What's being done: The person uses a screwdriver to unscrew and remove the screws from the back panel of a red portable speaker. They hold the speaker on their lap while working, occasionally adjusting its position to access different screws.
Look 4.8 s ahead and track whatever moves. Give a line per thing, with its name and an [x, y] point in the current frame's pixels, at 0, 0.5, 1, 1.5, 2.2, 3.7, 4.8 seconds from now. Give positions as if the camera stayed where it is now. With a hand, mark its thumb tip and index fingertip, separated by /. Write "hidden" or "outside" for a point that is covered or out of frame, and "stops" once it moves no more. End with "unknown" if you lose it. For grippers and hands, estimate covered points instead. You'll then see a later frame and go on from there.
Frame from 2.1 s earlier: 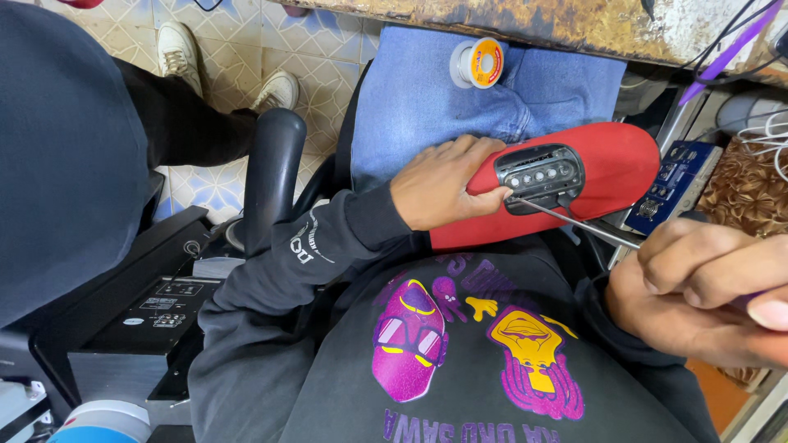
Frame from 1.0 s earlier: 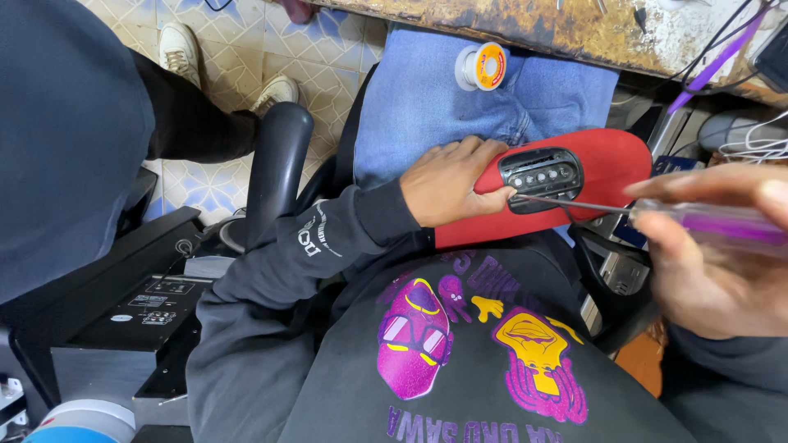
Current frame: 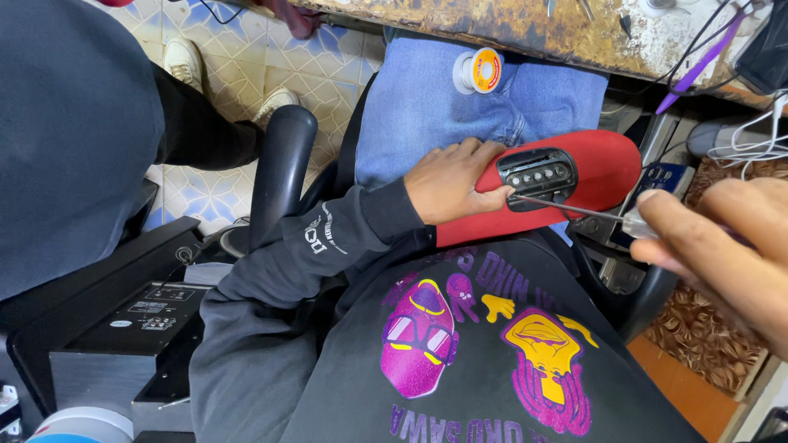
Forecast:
purple-handled screwdriver: [625, 220] [611, 220] [604, 241] [609, 227] [600, 243] [617, 239] [620, 239]
right hand: [643, 267]/[640, 196] [643, 271]/[607, 224] [647, 311]/[606, 271] [627, 280]/[631, 240] [606, 267]/[650, 315] [604, 285]/[628, 230] [620, 272]/[638, 234]

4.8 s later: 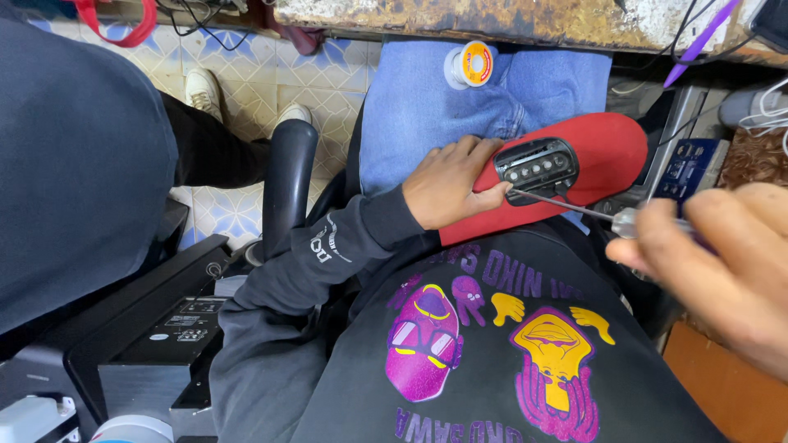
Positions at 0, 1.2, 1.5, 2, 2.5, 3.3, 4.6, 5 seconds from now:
purple-handled screwdriver: [616, 220] [595, 215] [595, 227] [607, 209] [607, 208] [601, 204] [586, 194] [559, 198]
left hand: [510, 195]/[503, 151] [507, 195]/[503, 152] [507, 195]/[503, 151] [507, 193]/[503, 152] [505, 193]/[503, 152] [507, 220]/[507, 144] [513, 216]/[510, 145] [512, 215]/[509, 143]
right hand: [619, 255]/[634, 214] [611, 259]/[613, 224] [623, 275]/[601, 255] [615, 238]/[627, 216] [653, 271]/[619, 233] [622, 254]/[579, 242] outside/[718, 235] [700, 286]/[669, 274]

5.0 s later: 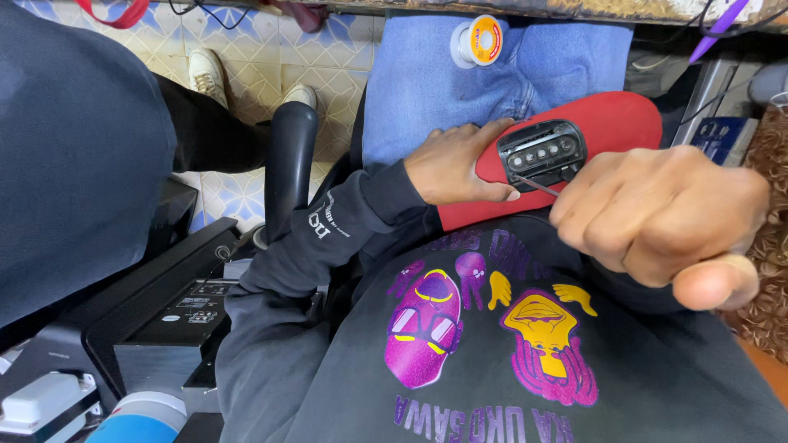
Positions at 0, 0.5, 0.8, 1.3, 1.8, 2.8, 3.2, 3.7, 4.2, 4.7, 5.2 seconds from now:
red portable speaker: [544, 160] [540, 162] [542, 163] [551, 164] [565, 159] [547, 157] [547, 156] [546, 155] [537, 159] stops
purple-handled screwdriver: [557, 194] [597, 214] [640, 183] [691, 146] [685, 151] [715, 141] [618, 148] [741, 227] [735, 186] [730, 154] [732, 154]
left hand: [516, 204]/[516, 128] [513, 203]/[512, 129] [512, 207]/[512, 134] [528, 208]/[512, 132] [539, 182]/[519, 137] [561, 190]/[541, 121] [564, 188]/[545, 121] [575, 165]/[548, 135] [550, 169]/[560, 116] stops
right hand: [699, 296]/[672, 275] [778, 317]/[678, 273] unknown

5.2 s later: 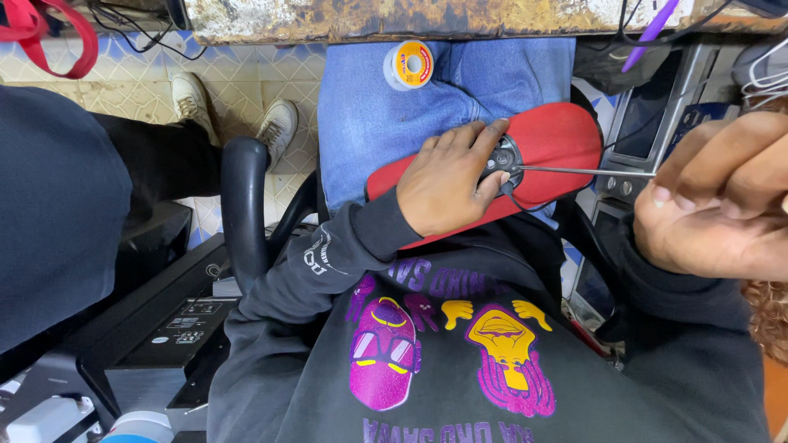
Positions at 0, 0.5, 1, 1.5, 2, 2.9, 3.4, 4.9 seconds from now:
red portable speaker: [485, 172] [488, 167] [485, 168] [489, 178] [494, 197] stops
purple-handled screwdriver: [645, 175] [577, 246] [547, 272] [612, 201] [607, 247] [622, 270] [689, 266] [669, 291]
left hand: [503, 185]/[506, 130] [510, 184]/[510, 128] [513, 181]/[509, 125] [504, 186]/[508, 129] [518, 230]/[512, 132] [513, 220]/[498, 127] [512, 223]/[503, 129] [506, 220]/[514, 134]
right hand: outside/[743, 218] [714, 440]/[642, 376] outside/[584, 395] [667, 239]/[659, 193] [662, 259]/[620, 220] [629, 306]/[625, 278] [686, 297]/[667, 251] [693, 297]/[649, 293]

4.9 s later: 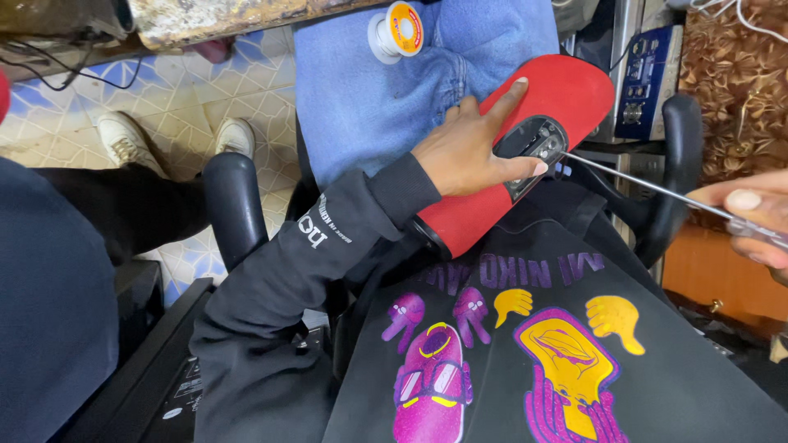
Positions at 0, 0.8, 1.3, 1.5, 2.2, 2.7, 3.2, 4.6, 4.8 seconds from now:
red portable speaker: [516, 155] [539, 151] [533, 146] [530, 150] [534, 159] [533, 158] [533, 160] [525, 150] [524, 151]
purple-handled screwdriver: [702, 206] [692, 160] [695, 166] [702, 171] [700, 206] [709, 208] [706, 206] [668, 223] [676, 219]
left hand: [544, 173]/[524, 83] [504, 171]/[516, 110] [556, 123]/[528, 90] [552, 129]/[510, 90] [558, 137]/[515, 93] [565, 140]/[509, 92] [562, 141]/[508, 93] [520, 151]/[497, 100] [517, 150]/[499, 100]
right hand: [731, 203]/[680, 214] [728, 199]/[713, 159] [733, 205]/[733, 174] [739, 211]/[736, 182] [733, 247]/[727, 251] [738, 242]/[751, 225] [722, 247]/[752, 203] [740, 267]/[755, 258] [737, 267]/[754, 249]

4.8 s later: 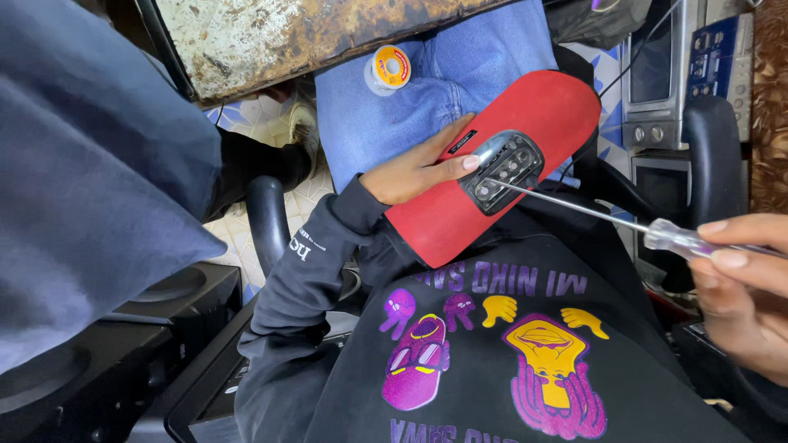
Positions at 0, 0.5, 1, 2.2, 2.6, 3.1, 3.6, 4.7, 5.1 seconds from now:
purple-handled screwdriver: [644, 229] [617, 227] [605, 246] [576, 226] [585, 228] [594, 223] hidden outside outside
left hand: [473, 167]/[475, 123] [472, 165]/[475, 122] [471, 159]/[479, 122] [471, 156]/[475, 120] [471, 156]/[472, 120] [469, 153]/[481, 121] [468, 166]/[478, 121] [459, 157]/[473, 123] [463, 160]/[479, 122]
right hand: [711, 279]/[723, 260] [670, 274]/[671, 259] [623, 281]/[638, 258] [625, 286]/[594, 260] [587, 275]/[612, 232] [611, 265]/[631, 224] unknown

